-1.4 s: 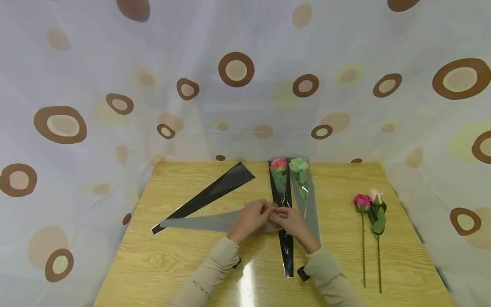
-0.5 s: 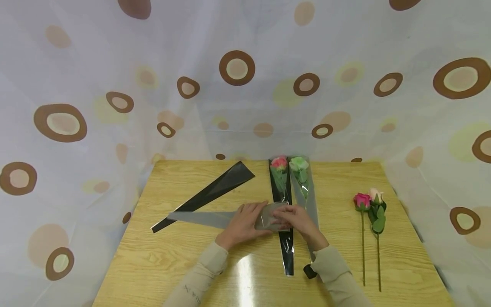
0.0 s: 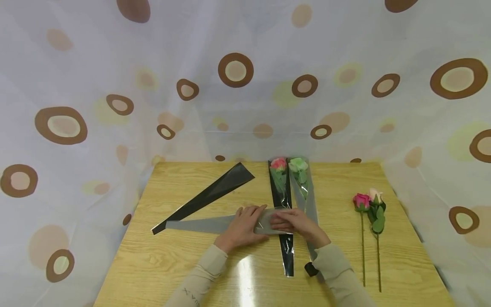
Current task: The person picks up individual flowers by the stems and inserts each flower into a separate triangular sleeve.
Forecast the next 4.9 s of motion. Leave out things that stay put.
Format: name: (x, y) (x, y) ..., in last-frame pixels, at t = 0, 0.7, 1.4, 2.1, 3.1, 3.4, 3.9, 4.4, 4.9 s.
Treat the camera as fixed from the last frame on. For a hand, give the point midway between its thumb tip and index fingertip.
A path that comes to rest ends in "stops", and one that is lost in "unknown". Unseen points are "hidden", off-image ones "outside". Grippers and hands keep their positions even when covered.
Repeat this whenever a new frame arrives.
grey triangular flower sleeve: (222, 224) (224, 225) (222, 232) stops
magenta rose: (361, 209) (361, 209) (361, 209) (361, 209) (361, 209) (361, 209) (346, 182) (381, 166) (368, 167)
right hand: (278, 213) (277, 213) (285, 210) (290, 208) (362, 214) (365, 221) (345, 193) (357, 173) (347, 173)

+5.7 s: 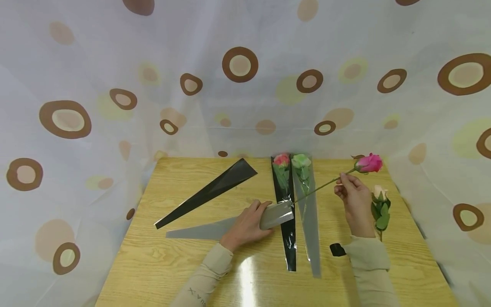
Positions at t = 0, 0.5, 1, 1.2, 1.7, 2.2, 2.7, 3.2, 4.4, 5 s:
grey triangular flower sleeve: (225, 228) (225, 231) (225, 233) (225, 233) (225, 234) (228, 232) (247, 237) (248, 236) (252, 232) (236, 228)
magenta rose: (361, 166) (366, 168) (368, 174) (369, 174) (371, 175) (369, 178) (368, 179) (370, 181) (337, 182) (322, 185)
left hand: (277, 213) (279, 214) (273, 211) (273, 211) (271, 198) (277, 201) (280, 204) (278, 199) (286, 195) (287, 190)
right hand: (342, 174) (346, 174) (345, 177) (347, 177) (348, 178) (346, 178) (346, 181) (347, 183) (319, 190) (309, 194)

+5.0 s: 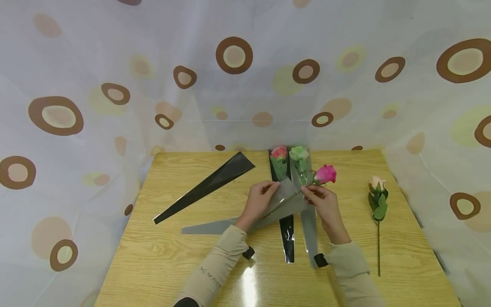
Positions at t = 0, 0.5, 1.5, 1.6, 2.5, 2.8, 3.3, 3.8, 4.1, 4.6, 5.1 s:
grey triangular flower sleeve: (234, 223) (239, 215) (243, 209) (243, 209) (240, 206) (240, 205) (240, 206) (240, 205) (239, 206) (238, 206) (236, 201)
magenta rose: (319, 178) (325, 177) (320, 179) (320, 179) (315, 187) (311, 188) (308, 191) (307, 192) (306, 193) stops
right hand: (306, 187) (311, 183) (308, 183) (309, 182) (321, 183) (319, 184) (317, 185) (317, 186) (318, 186) (311, 190) (311, 190)

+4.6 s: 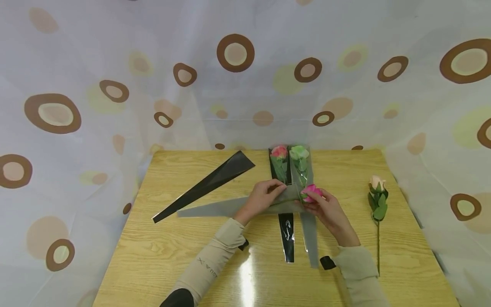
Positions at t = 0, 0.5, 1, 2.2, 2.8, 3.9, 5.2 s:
magenta rose: (306, 195) (304, 196) (302, 198) (301, 200) (300, 199) (295, 201) (288, 201)
right hand: (312, 190) (311, 190) (307, 192) (306, 194) (309, 195) (306, 198) (301, 200)

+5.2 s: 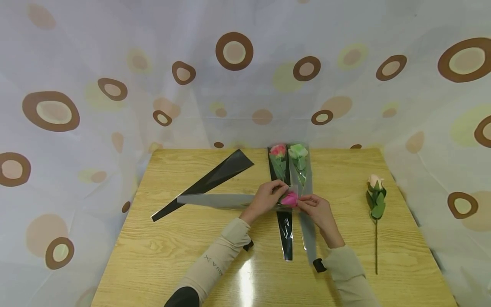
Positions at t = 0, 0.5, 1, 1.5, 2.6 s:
grey triangular flower sleeve: (239, 201) (239, 202) (231, 205) (236, 200) (250, 197)
magenta rose: (287, 200) (283, 200) (281, 195) (290, 191) (272, 152)
left hand: (293, 187) (291, 186) (287, 179) (288, 176) (252, 201)
right hand: (299, 198) (302, 195) (299, 195) (290, 186) (273, 159)

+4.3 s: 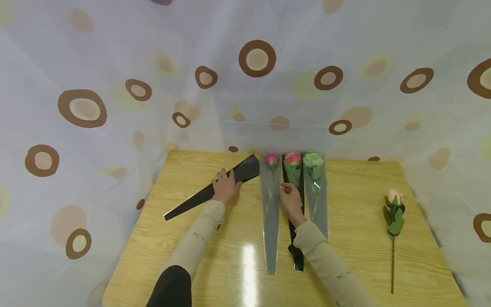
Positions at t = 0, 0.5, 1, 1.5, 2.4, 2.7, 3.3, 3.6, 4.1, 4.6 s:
black triangular flower sleeve: (216, 186) (214, 188) (210, 195) (222, 209) (232, 207) (228, 208) (231, 207) (229, 207) (231, 205) (230, 214)
left hand: (243, 174) (242, 175) (239, 179) (259, 197) (284, 191) (288, 189) (287, 191) (287, 192) (290, 196) (296, 201)
right hand: (286, 185) (281, 183) (276, 184) (283, 188) (289, 196) (291, 199) (291, 190) (290, 192) (283, 199) (286, 204)

